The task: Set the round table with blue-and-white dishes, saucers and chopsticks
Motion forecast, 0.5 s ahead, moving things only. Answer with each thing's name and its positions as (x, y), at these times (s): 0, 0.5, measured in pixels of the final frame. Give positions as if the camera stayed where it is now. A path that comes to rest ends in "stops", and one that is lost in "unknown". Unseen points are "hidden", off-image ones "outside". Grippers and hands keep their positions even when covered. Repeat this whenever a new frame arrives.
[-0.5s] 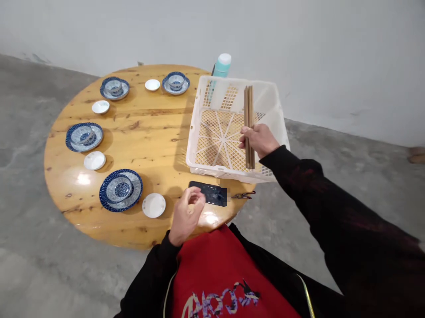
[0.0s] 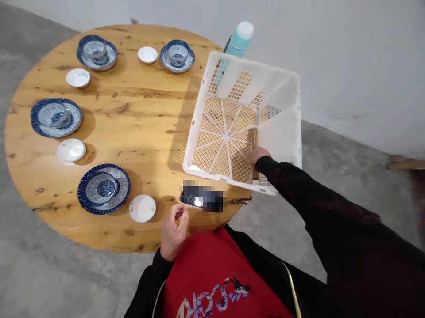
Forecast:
bundle of brown wooden chopsticks: (256, 146) (252, 154)

